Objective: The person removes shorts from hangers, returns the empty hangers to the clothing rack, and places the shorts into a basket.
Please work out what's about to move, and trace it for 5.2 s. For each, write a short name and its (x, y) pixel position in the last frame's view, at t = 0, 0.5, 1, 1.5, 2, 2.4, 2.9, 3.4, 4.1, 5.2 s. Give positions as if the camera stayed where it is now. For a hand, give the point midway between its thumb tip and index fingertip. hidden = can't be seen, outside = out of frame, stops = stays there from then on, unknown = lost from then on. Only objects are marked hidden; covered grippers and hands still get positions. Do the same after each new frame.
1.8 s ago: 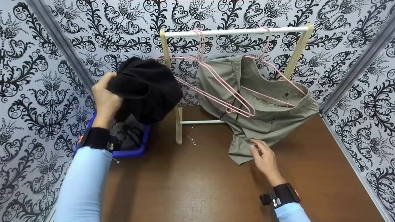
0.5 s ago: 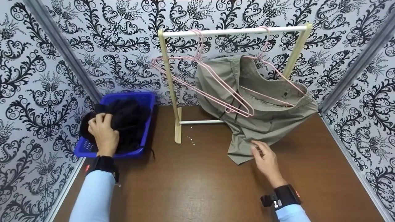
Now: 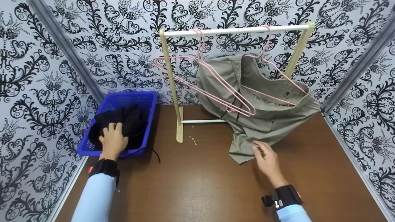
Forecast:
left hand: (124, 132) (133, 134) (129, 146) (122, 145) (121, 139) (118, 128) (124, 123) (134, 138) (139, 137) (183, 121)
right hand: (256, 146) (255, 146) (256, 146) (256, 146) (256, 147) (257, 147) (258, 148) (258, 148) (262, 143) (275, 124)

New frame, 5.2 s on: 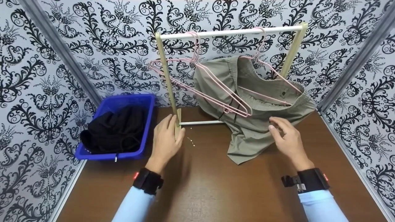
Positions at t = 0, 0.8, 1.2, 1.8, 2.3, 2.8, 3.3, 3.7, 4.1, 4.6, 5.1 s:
left hand: (181, 123) (196, 123) (200, 122) (204, 118) (205, 117) (205, 118) (205, 118) (203, 118) (201, 118) stops
right hand: (272, 124) (288, 114) (302, 105) (307, 97) (304, 96) (301, 99) (302, 101) (305, 100) (307, 99) (311, 97) (314, 98)

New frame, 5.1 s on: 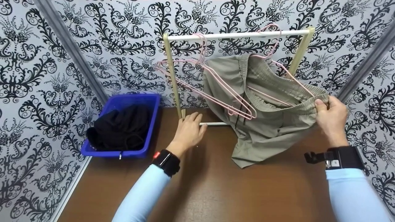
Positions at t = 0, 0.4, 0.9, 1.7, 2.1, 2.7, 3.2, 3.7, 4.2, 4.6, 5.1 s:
olive green shorts: (262, 111) (262, 114) (259, 119) (256, 127) (253, 131) (250, 135) (246, 138) (240, 141) (234, 145) (231, 147) (228, 148)
pink hanger: (273, 82) (272, 87) (267, 95) (261, 108) (257, 116) (254, 126) (249, 133) (243, 138) (238, 145) (233, 148) (230, 150)
left hand: (205, 120) (205, 121) (205, 122) (203, 123) (204, 125) (204, 129) (204, 131) (207, 131) (212, 132) (213, 136) (211, 139)
right hand: (320, 103) (318, 107) (313, 113) (305, 124) (302, 132) (297, 143) (293, 150) (288, 151) (284, 155) (281, 159) (278, 161)

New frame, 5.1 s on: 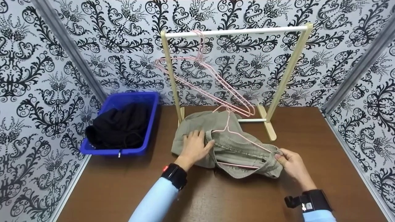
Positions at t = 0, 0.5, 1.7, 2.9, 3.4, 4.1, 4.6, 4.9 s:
left hand: (210, 136) (209, 140) (212, 142) (208, 142) (200, 140) (194, 135) (191, 133) (189, 132)
right hand: (277, 158) (276, 156) (265, 154) (270, 164) (268, 164) (267, 164) (265, 161) (265, 156)

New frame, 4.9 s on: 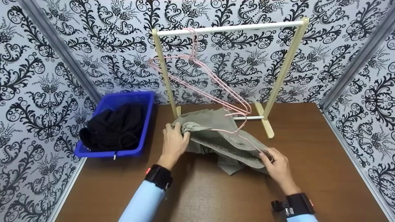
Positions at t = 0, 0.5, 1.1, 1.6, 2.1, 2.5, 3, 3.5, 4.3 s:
left hand: (185, 132) (181, 129) (176, 129) (174, 129) (172, 132) (173, 132) (176, 135) (178, 138) (180, 143)
right hand: (262, 154) (260, 150) (257, 147) (258, 148) (264, 147) (261, 148) stops

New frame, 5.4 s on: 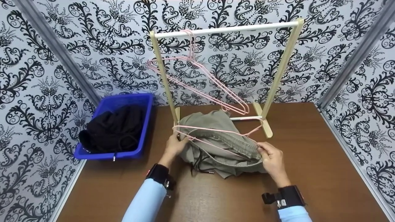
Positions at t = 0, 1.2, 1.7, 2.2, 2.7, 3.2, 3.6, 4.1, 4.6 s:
pink hanger: (233, 144) (232, 144) (231, 145) (232, 145) (230, 145) (229, 144) (225, 142) (221, 139) (218, 137)
left hand: (187, 137) (199, 125) (221, 133) (226, 137) (224, 138) (223, 136) (219, 135) (212, 130) (207, 127)

